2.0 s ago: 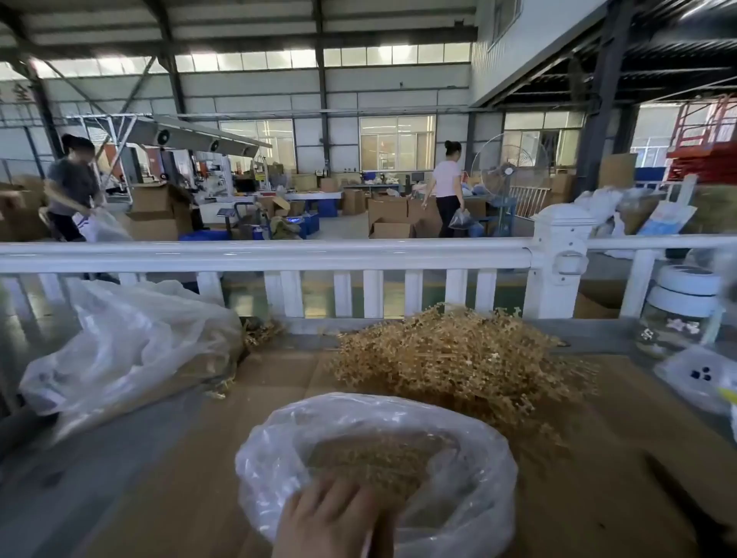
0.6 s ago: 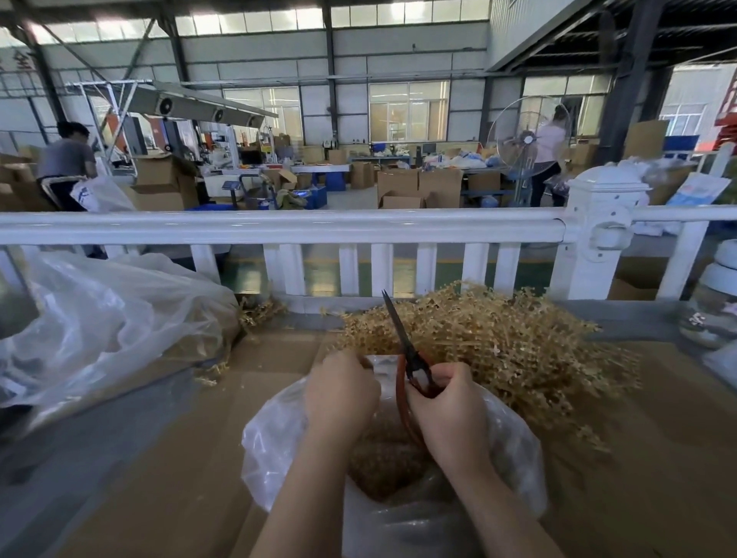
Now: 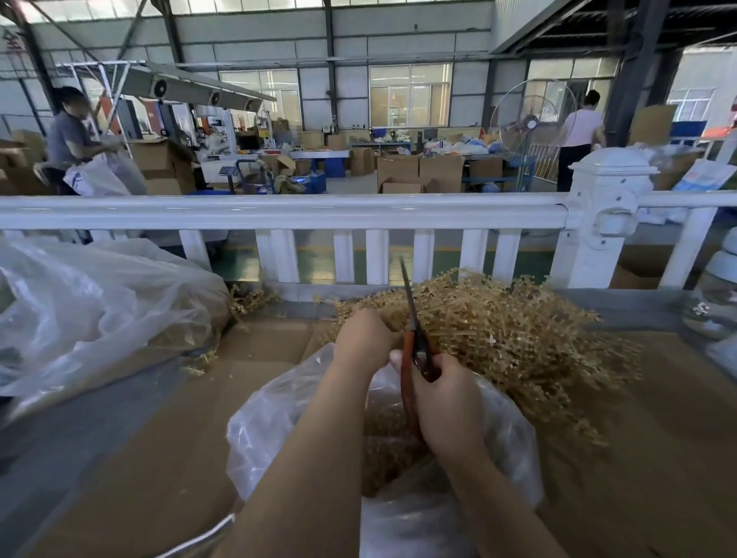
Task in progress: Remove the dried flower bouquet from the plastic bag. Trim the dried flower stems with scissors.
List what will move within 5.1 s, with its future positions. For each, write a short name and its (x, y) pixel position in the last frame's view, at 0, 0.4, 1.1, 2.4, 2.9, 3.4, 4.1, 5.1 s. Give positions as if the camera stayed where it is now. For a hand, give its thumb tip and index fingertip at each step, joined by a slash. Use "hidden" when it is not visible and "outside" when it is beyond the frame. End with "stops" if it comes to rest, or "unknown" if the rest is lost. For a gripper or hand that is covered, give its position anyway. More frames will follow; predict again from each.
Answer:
red-handled scissors: (418, 341) (421, 341) (433, 336) (431, 330) (439, 330) (433, 333) (422, 332) (413, 333)
golden dried flower sprig: hidden (374, 308) (329, 256) (377, 334) (353, 322) (375, 333) (361, 342) (357, 352)
left hand: (393, 336)/(392, 347) (392, 304)/(394, 312) (354, 289)/(340, 280) (359, 334)/(374, 338) (323, 327)/(337, 336) (347, 331)/(351, 340) (383, 352)/(386, 359) (378, 364)/(380, 361)
right hand: (395, 348)/(410, 369) (398, 348)/(406, 379) (409, 346)/(412, 378) (391, 361)/(394, 351) (407, 349)/(398, 352) (397, 353)/(395, 356) (384, 367)/(388, 352) (386, 363)/(396, 363)

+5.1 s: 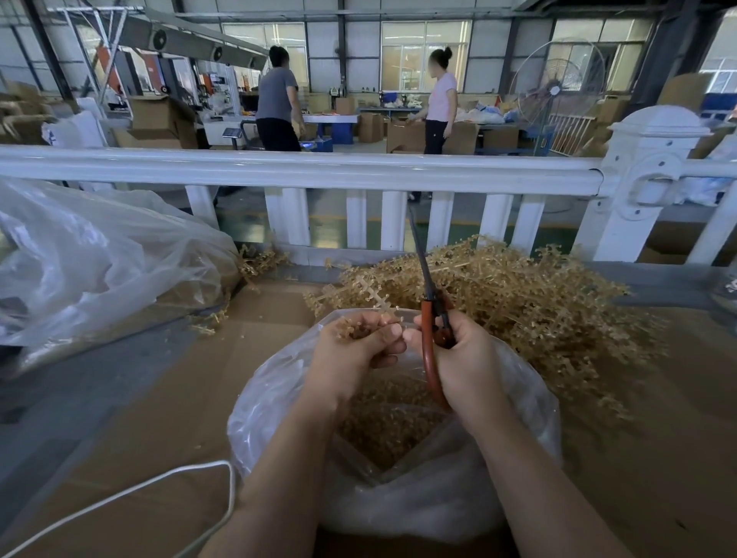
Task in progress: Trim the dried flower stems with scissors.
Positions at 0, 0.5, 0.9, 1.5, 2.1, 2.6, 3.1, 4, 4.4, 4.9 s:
red-handled scissors: (432, 299) (431, 316) (430, 318) (410, 333) (406, 339) stops
golden dried flower sprig: (375, 315) (369, 316) (351, 308) (336, 304) stops
left hand: (397, 329)/(399, 325) (394, 326)/(394, 323) (378, 315)/(377, 310) (366, 315)/(360, 311) (362, 312)/(349, 298) (362, 315)/(353, 304) (364, 317)/(363, 317) (364, 317)/(362, 319) (362, 316)/(363, 317) (367, 323)/(369, 321)
right hand: (405, 328)/(416, 328) (406, 329)/(423, 342) (397, 334)/(420, 338) (385, 353)/(413, 336) (378, 366)/(410, 341) (381, 366)/(413, 348) (382, 362)/(416, 349) (381, 370)/(417, 359) (380, 370)/(413, 358) (382, 369)/(417, 364)

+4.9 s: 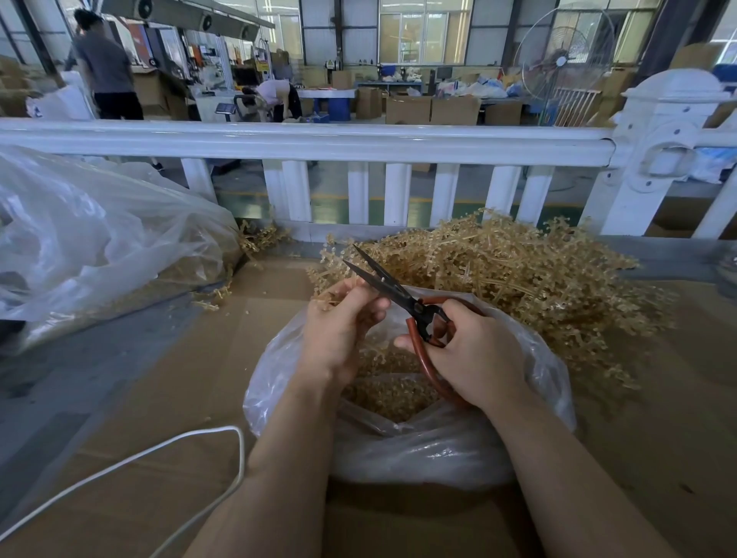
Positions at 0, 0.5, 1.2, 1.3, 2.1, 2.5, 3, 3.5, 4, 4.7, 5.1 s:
golden dried flower sprig: (344, 270) (345, 268) (351, 268) (350, 267) (352, 273) (355, 277) (358, 274) (361, 284) (364, 285) (366, 289) (368, 291)
left hand: (380, 292)/(383, 288) (381, 294)/(379, 294) (377, 284)/(377, 284) (371, 279)/(377, 279) (374, 284)/(379, 287) (377, 286)/(383, 288) (370, 277)/(378, 275) (375, 280)/(383, 281) (372, 281)/(382, 278) (381, 284)/(386, 289) (379, 284)/(385, 283)
right hand: (397, 336)/(431, 332) (396, 334)/(423, 311) (400, 334)/(428, 327) (398, 335)/(428, 327) (396, 333)/(424, 319) (397, 335)/(428, 330) (397, 332)/(431, 332) (397, 332)/(425, 320) (398, 332)/(429, 328) stops

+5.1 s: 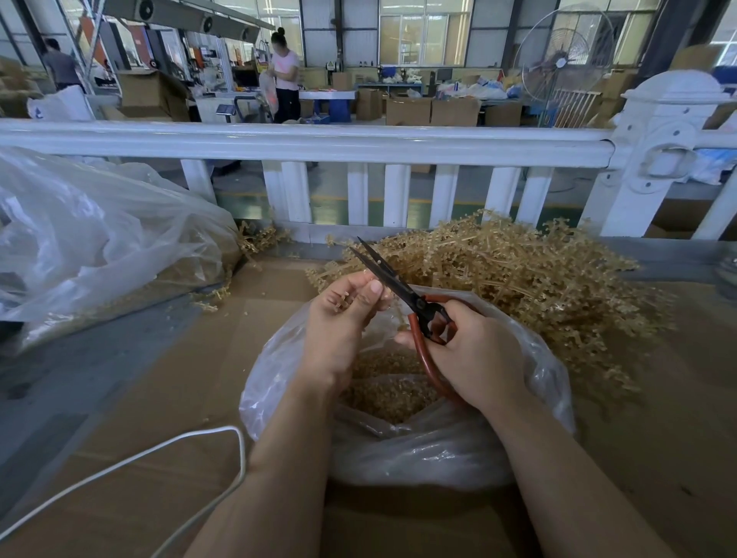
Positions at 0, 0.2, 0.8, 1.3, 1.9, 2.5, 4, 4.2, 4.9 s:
red-handled scissors: (423, 308) (422, 308) (422, 307) (433, 298) (460, 276) (446, 282) (423, 300) (425, 302) (417, 309)
golden dried flower sprig: (368, 291) (368, 293) (368, 293) (387, 291) (401, 295) (404, 294) (351, 258) (350, 260) (342, 256)
left hand: (380, 285)/(385, 284) (381, 290)/(385, 288) (379, 291)/(384, 288) (393, 295)/(396, 286) (409, 300)/(412, 316) (407, 297)/(411, 312) (380, 283)/(380, 282) (374, 281)/(374, 275) (370, 282)/(370, 285)
right hand: (397, 334)/(429, 327) (396, 332)/(427, 326) (397, 330)/(425, 328) (404, 314)/(418, 323) (429, 292)/(436, 310) (418, 304)/(424, 316) (397, 321)/(426, 326) (397, 327)/(423, 324) (391, 333)/(419, 313)

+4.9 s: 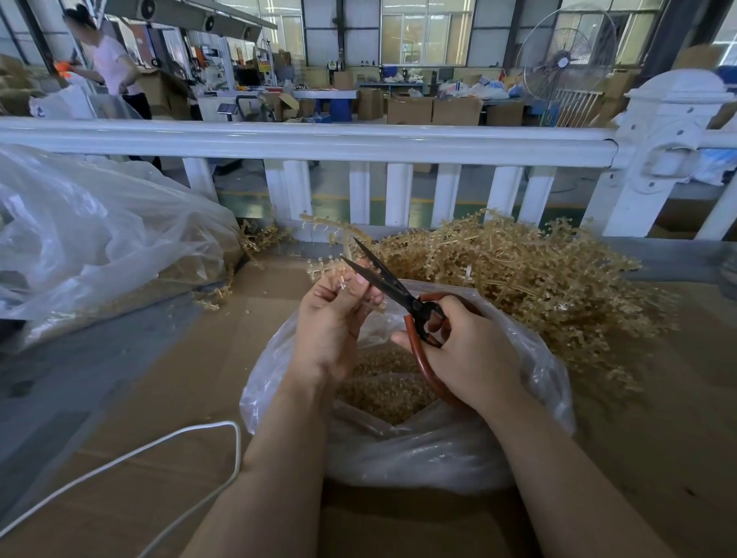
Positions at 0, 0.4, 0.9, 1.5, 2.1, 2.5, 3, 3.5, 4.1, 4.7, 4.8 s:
golden dried flower sprig: (343, 255) (341, 255) (342, 255) (348, 258) (356, 263) (356, 265) (355, 266) (356, 265) (331, 258) (362, 282) (364, 285)
left hand: (371, 282)/(371, 285) (369, 281)/(367, 285) (368, 281)/(368, 282) (368, 283)/(368, 288) (369, 292)/(370, 292) (370, 295)/(369, 291) (368, 295)/(371, 293) (367, 288)/(366, 297) (346, 275)/(342, 276) (381, 293)/(373, 293) (377, 284)/(375, 287)
right hand: (392, 333)/(420, 313) (393, 333)/(419, 316) (394, 332)/(423, 323) (394, 332)/(426, 328) (391, 334)/(421, 320) (392, 334)/(417, 323) (394, 333)/(414, 321) (391, 333)/(413, 317) (393, 341)/(421, 330) (394, 327)/(425, 314) (395, 329)/(425, 316)

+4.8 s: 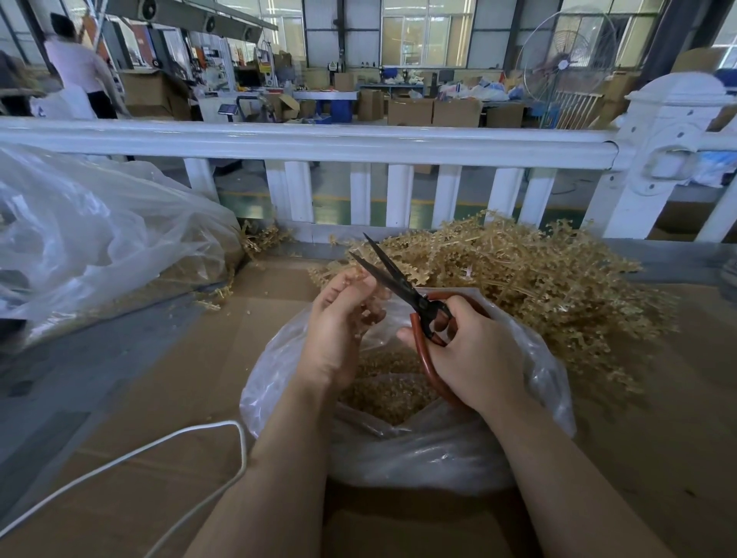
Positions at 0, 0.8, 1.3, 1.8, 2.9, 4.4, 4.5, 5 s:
golden dried flower sprig: (368, 284) (367, 295) (371, 297) (375, 299) (378, 297) (391, 290) stops
left hand: (382, 283)/(380, 287) (383, 291)/(385, 294) (385, 292)/(383, 298) (389, 292)/(387, 302) (376, 282)/(388, 286) stops
right hand: (400, 328)/(429, 316) (395, 333)/(427, 318) (397, 332)/(430, 324) (399, 331)/(429, 319) (402, 330)/(428, 325) (405, 330)/(438, 335) stops

